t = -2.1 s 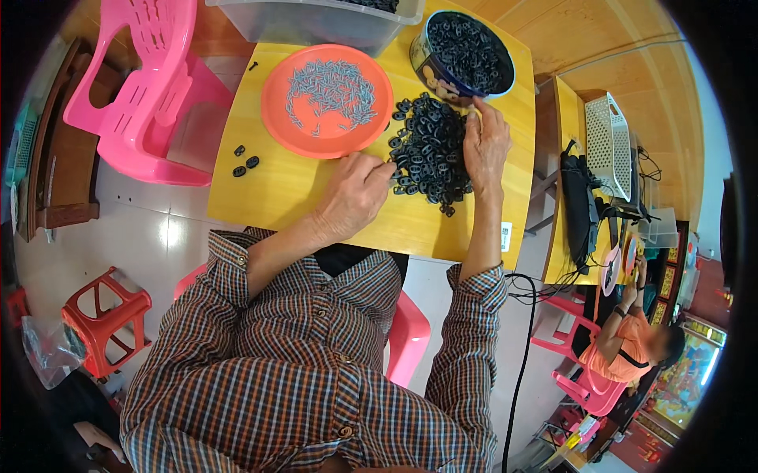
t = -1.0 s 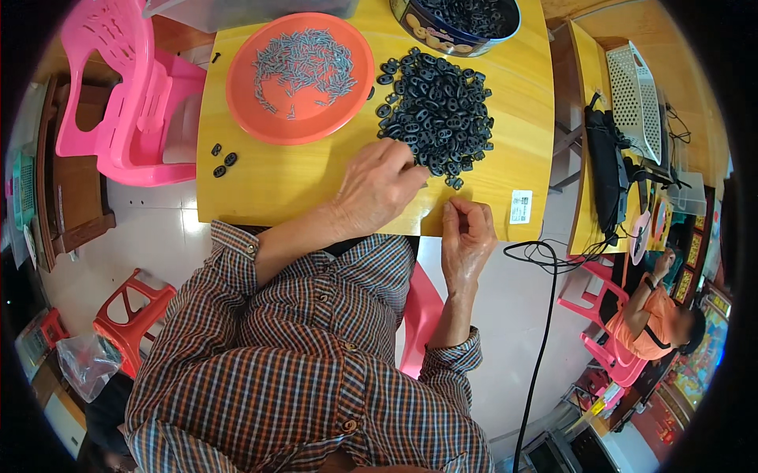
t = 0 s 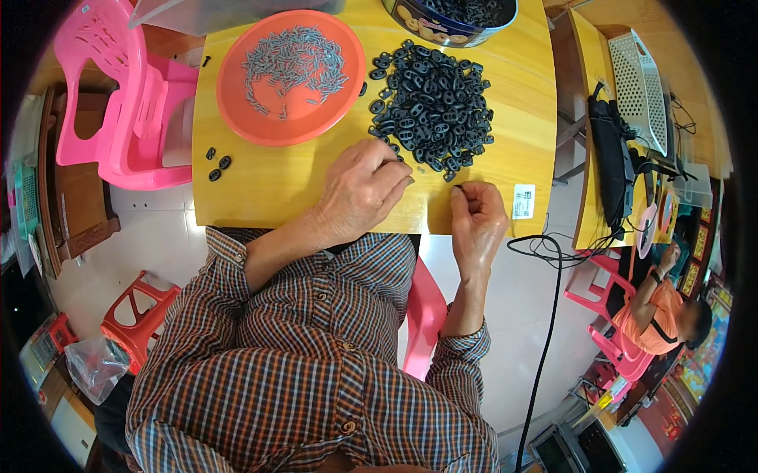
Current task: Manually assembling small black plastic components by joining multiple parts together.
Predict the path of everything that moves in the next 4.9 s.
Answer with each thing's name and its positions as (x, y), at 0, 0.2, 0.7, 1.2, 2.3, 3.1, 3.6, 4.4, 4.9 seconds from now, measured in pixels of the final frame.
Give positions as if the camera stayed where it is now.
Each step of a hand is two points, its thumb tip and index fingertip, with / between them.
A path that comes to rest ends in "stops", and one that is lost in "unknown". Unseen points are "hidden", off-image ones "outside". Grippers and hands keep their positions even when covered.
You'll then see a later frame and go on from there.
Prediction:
small black plastic insert: (459, 188) (444, 187) (422, 186) (419, 190) (392, 198) (409, 192) (427, 180) stops
black oval plastic shell: hidden hidden (384, 151) (384, 151) (384, 151) (403, 157) (410, 178) (417, 183) (408, 176)
left hand: (401, 179)/(405, 170) (408, 189)/(415, 181) (411, 189)/(417, 184) (407, 188)/(414, 188) (376, 196)/(377, 191) (396, 169)/(400, 158) (402, 187)/(415, 169) (403, 186)/(414, 173) (402, 185)/(416, 164)
right hand: (459, 189)/(464, 187) (454, 190)/(451, 190) (434, 193)/(428, 193) (435, 195)/(424, 202) (397, 206)/(395, 206) (413, 198)/(409, 200) (434, 188)/(428, 185) (434, 191)/(423, 190) (433, 191)/(422, 193)

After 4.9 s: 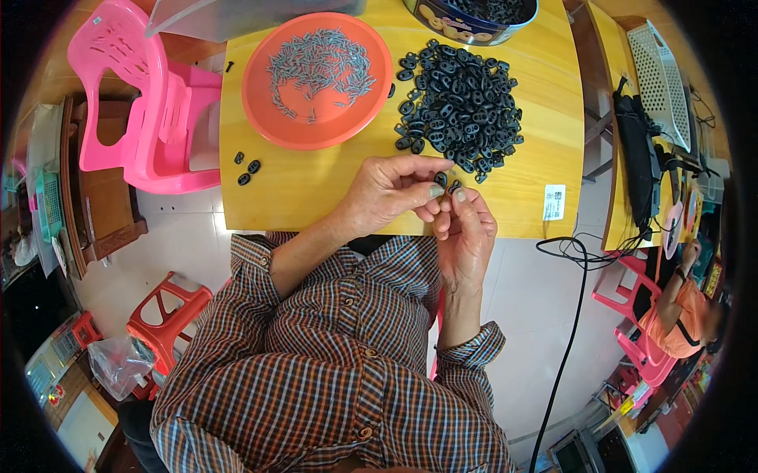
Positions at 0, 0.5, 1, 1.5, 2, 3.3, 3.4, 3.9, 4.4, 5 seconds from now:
small black plastic insert: (456, 186) (456, 185) (458, 184) (469, 186) (468, 179) (489, 184) (491, 185) (491, 187) (482, 183) (473, 183)
black oval plastic shell: (441, 180) (441, 184) (441, 181) (437, 179) (437, 179) hidden hidden (419, 162) stops
left hand: (434, 188)/(448, 166) (436, 192)/(446, 173) (435, 187)/(440, 174) (433, 186)/(438, 173) (433, 186)/(444, 169) (425, 173)/(429, 160) (428, 173)/(433, 164) (393, 166)/(396, 155) (387, 162)/(387, 150) (371, 143)/(351, 102)
right hand: (466, 194)/(454, 196) (466, 191)/(455, 197) (467, 192)/(459, 189) (477, 192)/(467, 187) (476, 186)/(467, 183) (497, 193)/(489, 194) (500, 193)/(492, 193) (498, 193)/(491, 192) (489, 192)/(483, 194) (480, 188)/(475, 191)

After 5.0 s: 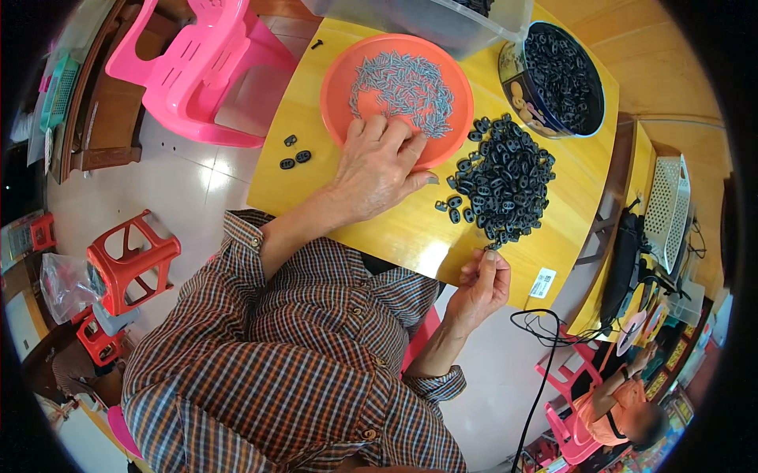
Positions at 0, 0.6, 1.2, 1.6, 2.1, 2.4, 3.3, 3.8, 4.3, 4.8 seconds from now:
small black plastic insert: (490, 248) (438, 213) (443, 180) (437, 173) (438, 181) (439, 188) (442, 194) (438, 194) (440, 193) (448, 197)
left hand: (423, 181)/(422, 138) (424, 178)/(423, 149) (414, 175)/(430, 160) (413, 151)/(423, 141) (418, 175)/(427, 166) (418, 189)/(427, 176) (421, 189)/(426, 179) (420, 199)/(428, 186) (412, 196)/(420, 184) (412, 199)/(421, 185)
right hand: (495, 255)/(489, 255) (445, 220)/(441, 219) (446, 186)/(441, 185) (442, 179)/(436, 177) (441, 192)/(438, 189) (444, 200)/(439, 195) (446, 203)/(443, 202) (442, 201)/(440, 201) (444, 200)/(442, 202) (449, 204)/(445, 205)

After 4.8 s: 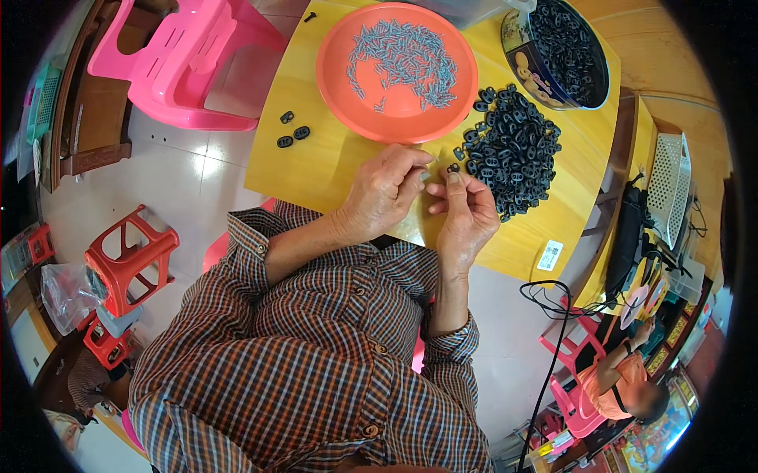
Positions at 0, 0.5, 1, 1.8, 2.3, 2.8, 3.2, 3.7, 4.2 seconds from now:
small black plastic insert: (454, 169) (446, 178) (436, 180) (432, 181) (430, 184) (437, 185) (441, 183) (441, 185) (443, 189)
tiny metal spring: hidden (424, 161) (427, 177) (427, 179) (427, 182) (432, 184) (436, 183) hidden hidden
left hand: (416, 172)/(426, 157) (417, 165)/(425, 154) (421, 169)/(427, 158) (421, 172)/(427, 161) (420, 176)/(428, 167) (424, 177)/(430, 170) (428, 179)/(432, 178) stops
right hand: (456, 176)/(451, 176) (453, 185)/(449, 187) (442, 186)/(436, 190) (438, 187)/(433, 191) (435, 188)/(430, 192) (441, 191)/(433, 192) (447, 190)/(438, 193) (445, 192)/(438, 195) (446, 197)/(440, 201)

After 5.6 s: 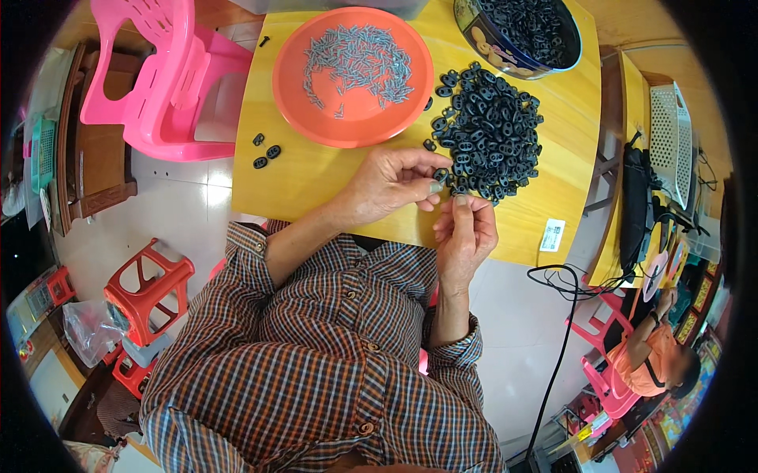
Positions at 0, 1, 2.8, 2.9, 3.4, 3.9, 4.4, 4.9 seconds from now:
small black plastic insert: (459, 192) (452, 192) (446, 194) (446, 194) (440, 197) (436, 207) (434, 201) hidden
black oval plastic shell: (441, 176) (440, 179) (439, 189) (439, 188) (436, 193) (433, 203) (432, 199) hidden
left hand: (434, 182)/(448, 165) (433, 188)/(446, 168) (432, 198)/(448, 180) (432, 197)/(448, 180) (425, 198)/(442, 183) (423, 207)/(440, 198) (422, 211)/(436, 195) (398, 196)/(412, 184)
right hand: (464, 198)/(458, 205) (457, 197)/(451, 203) (451, 196)/(445, 204) (451, 195)/(446, 205) (447, 199)/(443, 207) (439, 208)/(443, 212) (436, 208)/(442, 211) (450, 198)/(455, 198)

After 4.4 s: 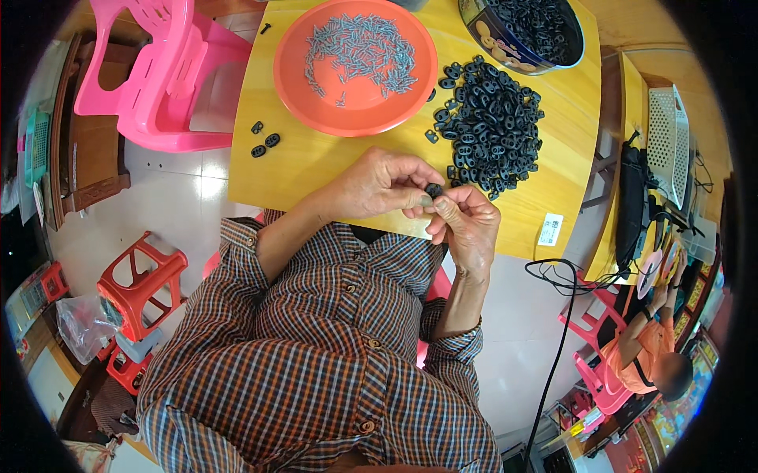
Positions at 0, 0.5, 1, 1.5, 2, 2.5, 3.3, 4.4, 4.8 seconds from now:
small black plastic piece: hidden hidden hidden (452, 172) (452, 172) (452, 172) (452, 170) (442, 177) (437, 178)
tiny metal spring: hidden (418, 161) hidden hidden hidden (431, 202) (430, 175) stops
left hand: (424, 203)/(438, 187) (399, 187)/(414, 175) (406, 168)/(415, 159) (407, 166)/(416, 159) (411, 177)/(412, 171) (417, 194)/(421, 192) (422, 176)/(423, 176) (419, 172)/(427, 154) (418, 172)/(427, 158)
right hand: (438, 200)/(443, 203) (451, 190)/(457, 190) (448, 186)/(453, 186) (430, 192)/(437, 191) (430, 196)/(443, 188) (432, 205)/(436, 203) (456, 177)/(464, 177) (451, 184)/(442, 190) (445, 184)/(437, 190)

